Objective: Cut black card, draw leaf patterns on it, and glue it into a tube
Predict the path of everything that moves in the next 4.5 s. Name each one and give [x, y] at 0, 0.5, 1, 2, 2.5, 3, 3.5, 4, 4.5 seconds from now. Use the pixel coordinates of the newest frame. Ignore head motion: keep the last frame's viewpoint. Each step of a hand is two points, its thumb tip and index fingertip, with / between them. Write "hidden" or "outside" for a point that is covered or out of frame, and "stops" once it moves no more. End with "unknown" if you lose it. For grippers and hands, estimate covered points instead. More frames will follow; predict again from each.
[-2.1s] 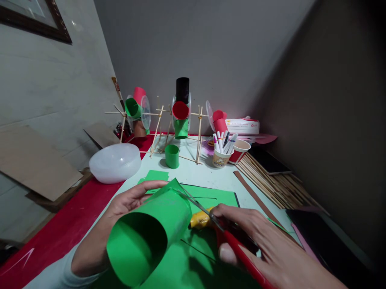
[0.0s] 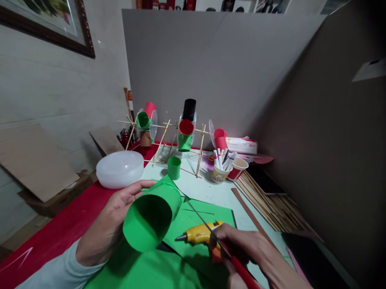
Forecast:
green paper tube: [153, 214] [154, 235] [170, 252] [161, 255] [154, 252] [151, 255] [151, 258] [143, 260] [140, 249]
red-handled scissors: hidden [222, 248] [220, 254] [222, 257] [219, 262] [219, 266] [215, 265] [230, 260] [242, 244]
left hand: [157, 194]/[158, 183] [157, 209]/[157, 193] [168, 214]/[173, 207] [164, 218]/[169, 207] [167, 210]/[170, 202] [169, 209]/[169, 201] [172, 209]/[172, 202] [162, 206]/[167, 196] [166, 207]/[172, 199]

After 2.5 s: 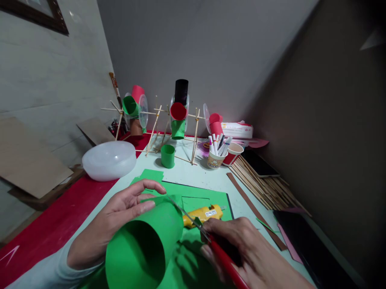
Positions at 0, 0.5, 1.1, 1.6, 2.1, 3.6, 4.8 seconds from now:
green paper tube: [145, 242] [143, 246] [142, 249] [134, 251] [130, 240] outside [184, 223]
red-handled scissors: [213, 245] [214, 248] [210, 248] [225, 243] [236, 228] [268, 205] [239, 213]
left hand: [159, 200]/[162, 191] [160, 198]/[161, 190] [163, 198]/[164, 191] [153, 196]/[159, 186] [157, 197]/[165, 187] outside/[271, 275] [175, 209]/[179, 200]
right hand: [204, 242]/[202, 251] [205, 242]/[204, 259] [194, 253]/[207, 258] [202, 238]/[217, 250] [237, 214]/[203, 236] [270, 177]/[239, 190] [216, 198]/[218, 191]

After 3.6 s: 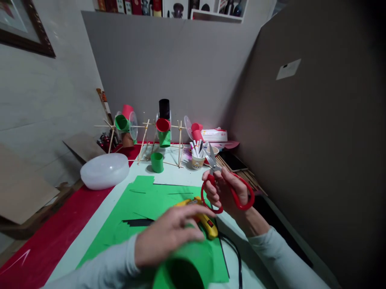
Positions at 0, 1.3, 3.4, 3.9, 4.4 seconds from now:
green paper tube: [184, 263] [169, 206] hidden hidden [148, 197]
red-handled scissors: [221, 184] [205, 192] [192, 205] stops
left hand: [210, 243]/[219, 222] [162, 197]/[166, 193] unknown
right hand: [221, 166]/[205, 178] [189, 184]/[192, 181] [181, 202]/[187, 205] [180, 203]/[187, 209] [181, 203]/[189, 212]

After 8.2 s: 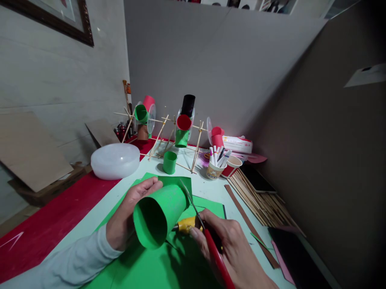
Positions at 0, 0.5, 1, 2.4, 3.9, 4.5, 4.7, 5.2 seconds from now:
green paper tube: [160, 213] [162, 220] [161, 221] [161, 219] [144, 220] [148, 234] [147, 236] [147, 233]
red-handled scissors: [208, 238] [206, 239] [206, 239] [211, 239] [204, 242] [203, 245] stops
left hand: [170, 182]/[161, 184] [169, 185]/[164, 187] [168, 186]/[163, 185] [171, 185]/[164, 192] [167, 182]/[158, 194] [171, 188]/[161, 201] stops
right hand: [190, 230]/[205, 243] [186, 232]/[204, 241] [184, 236]/[200, 239] [194, 228]/[208, 245] [182, 243]/[202, 250] [180, 253]/[199, 251] [178, 250]/[197, 254] [181, 242]/[200, 254]

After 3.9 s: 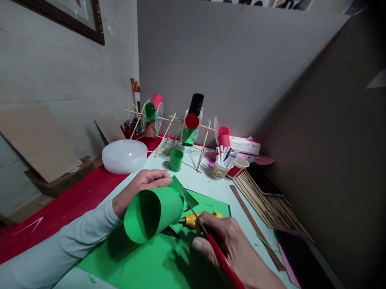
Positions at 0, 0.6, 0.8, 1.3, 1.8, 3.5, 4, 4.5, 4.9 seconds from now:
green paper tube: [154, 213] [158, 226] [157, 228] [157, 225] [154, 222] [173, 207] [172, 207] [168, 211] [163, 212]
red-handled scissors: [211, 238] [210, 241] [209, 242] [209, 242] [208, 242] [214, 232] [217, 232] stops
left hand: [176, 178]/[167, 189] [181, 184]/[169, 196] [182, 185]/[169, 197] [179, 183]/[170, 195] [177, 183]/[168, 195] [180, 195]/[174, 199] [180, 192]/[174, 199] [176, 182]/[175, 193] [174, 183]/[172, 196]
right hand: [190, 237]/[209, 245] [188, 246]/[206, 247] [186, 244]/[204, 249] [189, 236]/[206, 249] [191, 236]/[208, 253] [193, 224]/[209, 232] [197, 222]/[218, 239] [201, 221]/[218, 241] [200, 226]/[217, 242]

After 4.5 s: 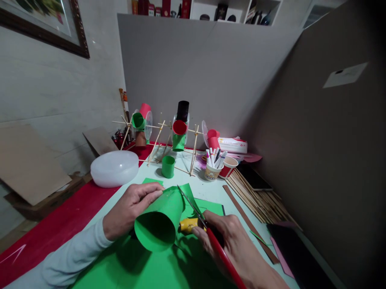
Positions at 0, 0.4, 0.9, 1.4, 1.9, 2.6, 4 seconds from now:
green paper tube: [160, 219] [154, 221] [157, 230] [153, 234] [159, 241] [179, 236] [191, 216]
red-handled scissors: [210, 234] [209, 237] [209, 241] [212, 236] [217, 222] [225, 227] [222, 226]
left hand: [166, 189]/[166, 200] [164, 190]/[163, 204] [166, 196]/[165, 209] [165, 199]/[164, 210] [176, 210]/[166, 224] [174, 203]/[163, 219] [174, 200]/[173, 209]
right hand: [193, 225]/[211, 243] [193, 230]/[210, 244] [190, 235]/[207, 246] [192, 229]/[207, 244] [194, 214]/[200, 220] [194, 228]/[204, 213] [199, 220]/[204, 214]

